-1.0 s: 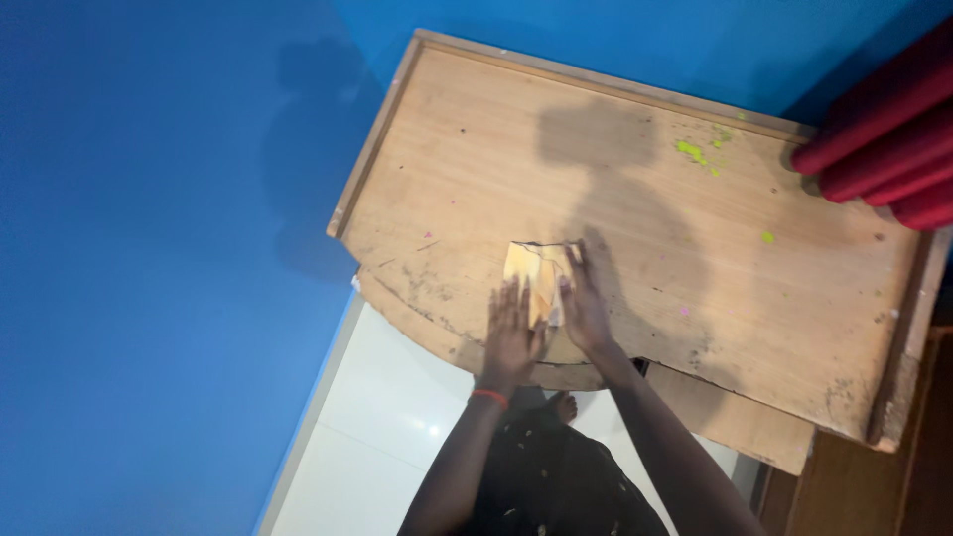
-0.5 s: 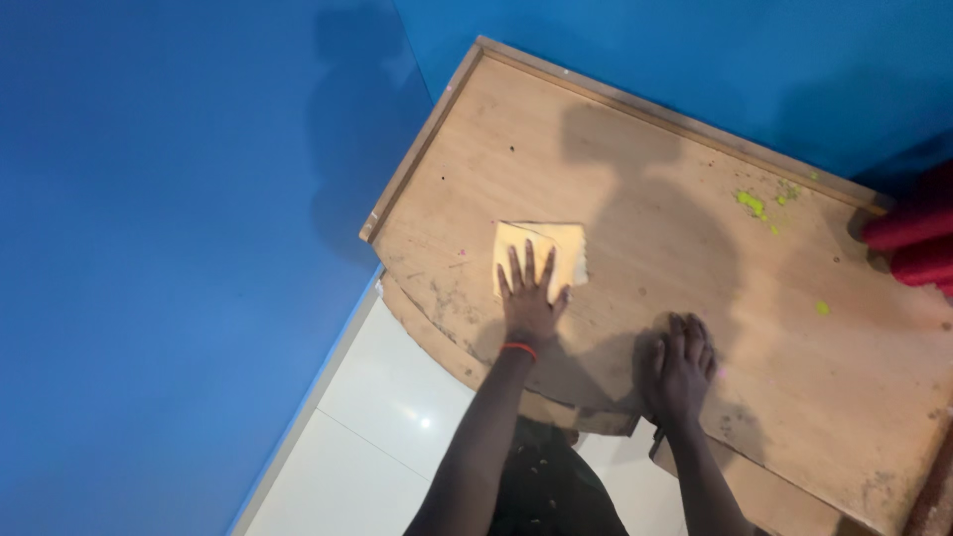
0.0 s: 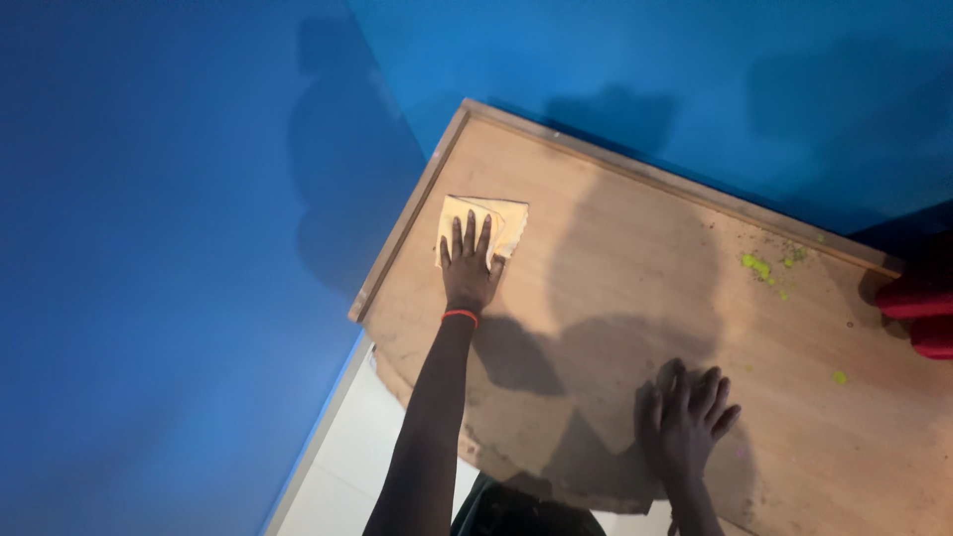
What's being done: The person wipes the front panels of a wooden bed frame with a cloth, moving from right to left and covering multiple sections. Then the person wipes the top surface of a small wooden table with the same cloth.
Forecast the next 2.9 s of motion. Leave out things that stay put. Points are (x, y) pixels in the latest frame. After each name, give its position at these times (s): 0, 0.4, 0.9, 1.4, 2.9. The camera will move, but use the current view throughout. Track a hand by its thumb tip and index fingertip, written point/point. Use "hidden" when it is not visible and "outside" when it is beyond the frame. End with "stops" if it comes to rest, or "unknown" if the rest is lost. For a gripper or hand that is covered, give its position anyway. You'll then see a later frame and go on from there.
folded yellow cloth: (479, 229) (439, 203) (489, 231) (672, 292) (516, 319)
left hand: (499, 258)/(487, 218) (459, 219)/(446, 186) (507, 258)/(502, 220) (688, 331)/(694, 287) (550, 347)/(531, 308)
right hand: (653, 395)/(682, 366) (624, 428)/(654, 395) (593, 415)/(609, 375) (672, 451)/(664, 422) (767, 473)/(755, 452)

